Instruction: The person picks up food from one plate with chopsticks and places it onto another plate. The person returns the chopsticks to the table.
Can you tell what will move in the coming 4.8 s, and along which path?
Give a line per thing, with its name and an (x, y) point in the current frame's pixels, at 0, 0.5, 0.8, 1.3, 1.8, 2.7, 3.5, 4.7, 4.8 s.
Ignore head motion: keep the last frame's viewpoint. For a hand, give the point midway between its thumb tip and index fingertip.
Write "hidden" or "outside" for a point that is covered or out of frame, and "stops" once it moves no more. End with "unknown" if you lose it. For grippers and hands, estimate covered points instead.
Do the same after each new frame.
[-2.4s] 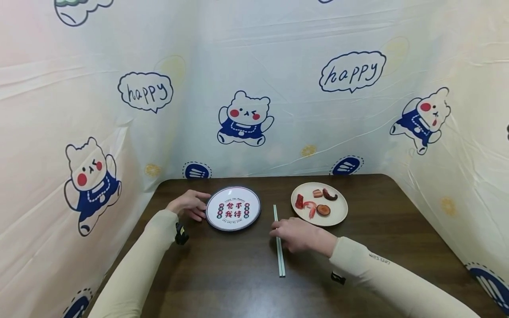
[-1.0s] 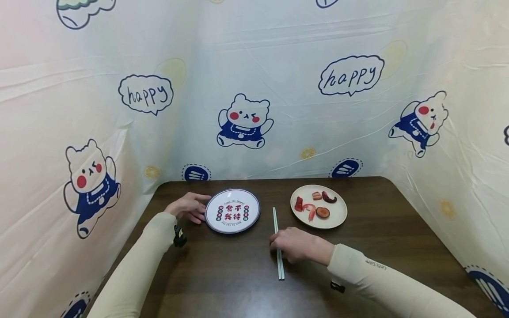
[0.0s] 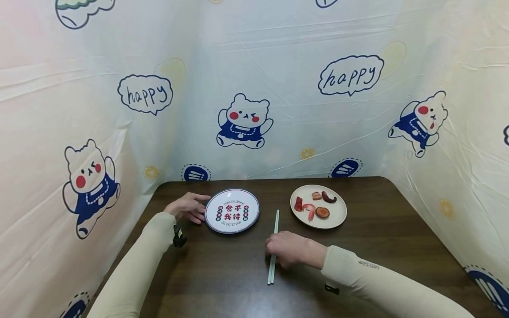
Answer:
right hand: (267, 260) (263, 263) (259, 264) (255, 265) (252, 266) (251, 265) (250, 266) stops

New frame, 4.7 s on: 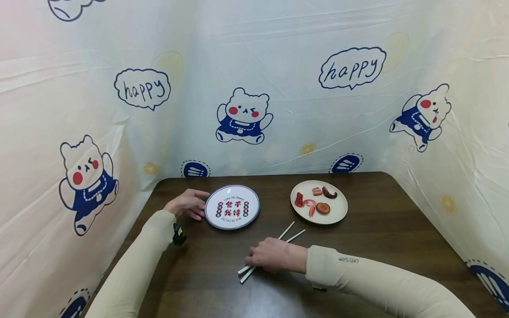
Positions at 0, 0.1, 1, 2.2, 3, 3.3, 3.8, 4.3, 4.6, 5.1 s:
pair of pale green chopsticks: (272, 251) (271, 252) (267, 232) (284, 215) (285, 218) (286, 219) (288, 216) (288, 221) (288, 221) (286, 226)
right hand: (249, 265) (247, 265) (247, 237) (274, 207) unknown

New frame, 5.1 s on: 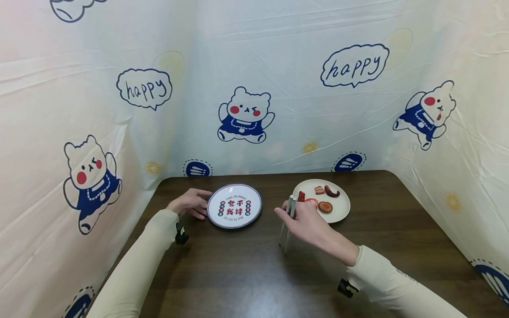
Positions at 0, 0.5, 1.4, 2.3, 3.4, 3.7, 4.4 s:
pair of pale green chopsticks: (287, 225) (285, 226) (293, 209) (302, 193) (317, 180) (322, 177) (331, 174)
right hand: (271, 214) (268, 220) (279, 204) (290, 186) (307, 172) (315, 170) (323, 167)

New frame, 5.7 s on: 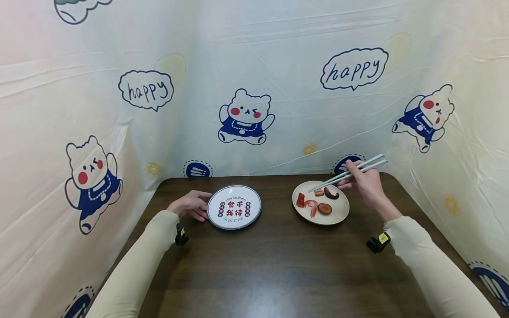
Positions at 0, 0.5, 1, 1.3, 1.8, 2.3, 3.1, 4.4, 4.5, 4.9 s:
pair of pale green chopsticks: (347, 174) (353, 175) (356, 176) (358, 179) (360, 187) (361, 192) stops
right hand: (341, 166) (348, 167) (350, 168) (352, 170) (354, 179) (355, 184) stops

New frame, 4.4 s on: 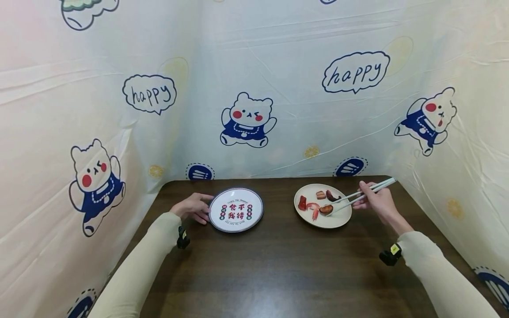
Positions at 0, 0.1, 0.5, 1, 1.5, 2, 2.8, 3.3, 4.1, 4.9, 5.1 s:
pair of pale green chopsticks: (359, 196) (359, 196) (360, 196) (362, 193) (362, 189) (361, 185) (356, 181) (353, 180) (345, 178) (334, 175) (331, 175)
round brown food piece: (326, 209) (325, 209) (325, 210) (326, 204) (326, 197) (325, 193) (321, 190) (318, 188) (311, 187) (302, 187) (299, 187)
right hand: (355, 188) (355, 188) (356, 189) (360, 187) (360, 182) (359, 178) (353, 174) (351, 174) (343, 172) (332, 168) (329, 168)

